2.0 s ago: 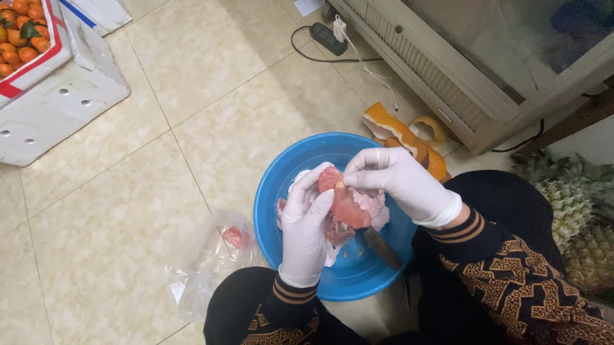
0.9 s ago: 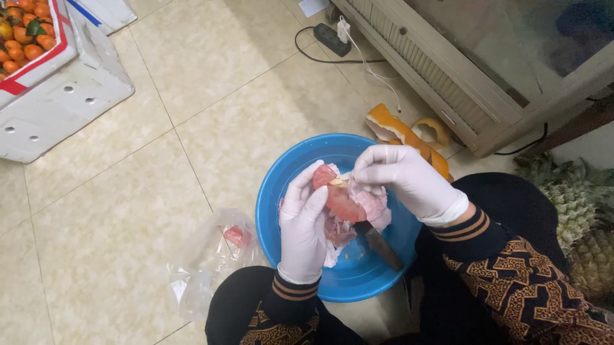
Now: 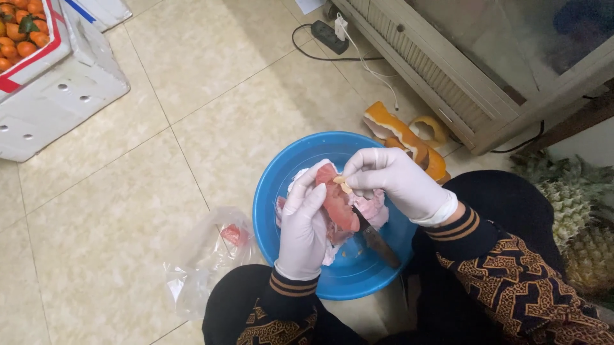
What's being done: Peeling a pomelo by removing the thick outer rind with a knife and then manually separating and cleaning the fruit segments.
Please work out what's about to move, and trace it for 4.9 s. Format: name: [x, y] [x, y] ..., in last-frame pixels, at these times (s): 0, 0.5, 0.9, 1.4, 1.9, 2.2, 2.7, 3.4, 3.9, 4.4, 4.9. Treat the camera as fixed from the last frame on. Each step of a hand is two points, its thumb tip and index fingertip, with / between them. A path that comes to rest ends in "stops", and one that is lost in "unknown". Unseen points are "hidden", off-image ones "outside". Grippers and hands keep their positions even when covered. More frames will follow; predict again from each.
pink pomelo segment: [337, 199] [329, 193] [310, 185] [302, 186] [280, 189] [271, 190] [255, 197] [237, 206] [229, 210] stops
dark-bladed knife with wooden handle: [370, 235] [370, 235] [370, 235] [370, 235] [370, 235] [359, 228] [348, 225] [299, 264] [285, 280] [284, 277] [281, 276]
left hand: [323, 185]/[323, 164] [315, 181]/[312, 160] [299, 177]/[294, 151] [270, 175]/[285, 149] [251, 170]/[264, 149] [241, 173]/[251, 149] [217, 179]/[239, 149] [189, 187]/[217, 160] [185, 200]/[208, 165] [189, 201]/[202, 170] [192, 205]/[198, 177]
right hand: [348, 180]/[343, 177] [352, 174]/[347, 163] [333, 176]/[320, 171] [316, 196]/[309, 180] [346, 216]/[349, 191] [366, 239]/[366, 216] [356, 211]/[349, 216] [329, 257]/[306, 200] [302, 279]/[288, 224] [298, 277]/[287, 222] [293, 273]/[284, 221]

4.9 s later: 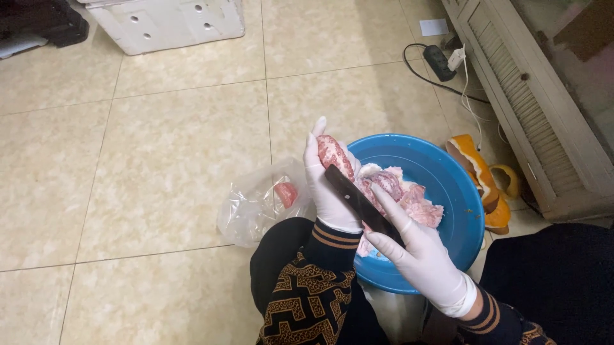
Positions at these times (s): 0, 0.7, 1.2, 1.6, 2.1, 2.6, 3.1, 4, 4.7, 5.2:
pink pomelo segment: [336, 161] [353, 156] [353, 165] [347, 159] [352, 160] [354, 169] [354, 161] [364, 173] [360, 165] [372, 163]
dark-bladed knife with wooden handle: [383, 227] [386, 209] [432, 199] [394, 226] [394, 216] [414, 211] [403, 216] [500, 179] [427, 226] [430, 206]
left hand: [311, 139]/[321, 119] [332, 143]/[347, 120] [332, 132]/[354, 114] [316, 135]/[338, 112] [322, 140]/[336, 116] [329, 139]/[347, 116] [325, 141]/[341, 118] [347, 139]/[367, 117] [333, 143]/[352, 121] [352, 152]/[367, 125]
right hand: [370, 237]/[375, 190] [374, 223]/[368, 173] [427, 209]/[412, 158] [376, 239]/[384, 179] [370, 232]/[379, 176] [391, 229]/[386, 165] [374, 233]/[374, 174] [465, 185]/[446, 140] [385, 248]/[398, 184] [381, 227]/[385, 170]

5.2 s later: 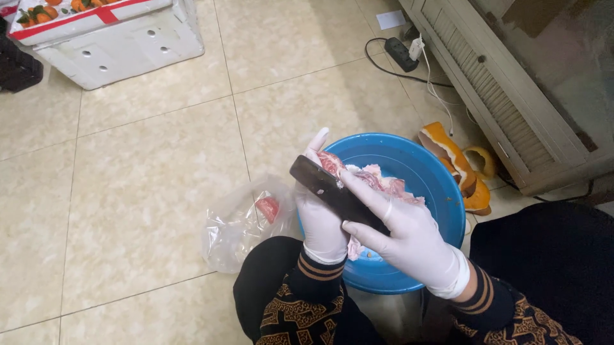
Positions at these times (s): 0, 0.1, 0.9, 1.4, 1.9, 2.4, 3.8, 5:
pink pomelo segment: [334, 170] [334, 169] [350, 189] [335, 187] [335, 177] [345, 191] [360, 200] [368, 208]
dark-bladed knife with wooden handle: [370, 218] [373, 213] [420, 196] [437, 204] [389, 238] [386, 228] [405, 227] [407, 233]
left hand: [311, 162]/[324, 132] [316, 159]/[331, 132] [333, 158]/[357, 138] [311, 156]/[339, 133] [307, 163]/[327, 133] [312, 168]/[328, 137] [346, 186]/[357, 150] [353, 190]/[369, 167]
right hand: [352, 232]/[346, 175] [361, 231]/[346, 174] [420, 200]/[393, 157] [433, 200]/[408, 161] [373, 257]/[369, 192] [371, 247]/[364, 180] [391, 249]/[369, 188] [396, 258]/[378, 191]

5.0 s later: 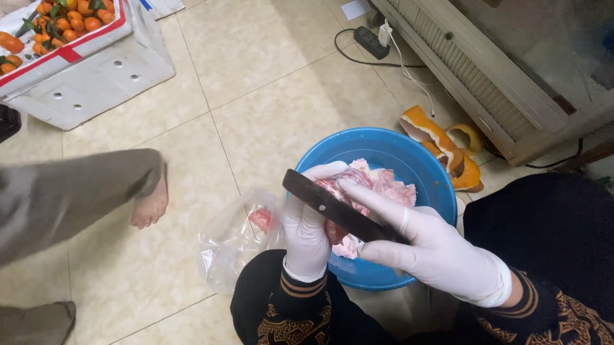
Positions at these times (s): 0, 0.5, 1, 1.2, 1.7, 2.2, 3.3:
pink pomelo segment: [335, 211] [343, 217] [333, 208] [336, 213] [342, 219] [347, 216] [266, 202]
dark-bladed knife with wooden handle: [375, 231] [386, 222] [420, 206] [396, 233] [387, 226] [405, 206] [396, 242]
left hand: [315, 196]/[333, 168] [331, 201]/[346, 173] [320, 193]/[336, 161] [322, 197]/[340, 161] [330, 206]/[348, 168] [339, 205]/[355, 172] [230, 175]/[258, 144]
right hand: [371, 255]/[346, 190] [386, 243]/[352, 192] [421, 197]/[397, 153] [392, 250]/[364, 175] [380, 254]/[349, 189] [409, 221]/[371, 170] [379, 207]/[384, 207]

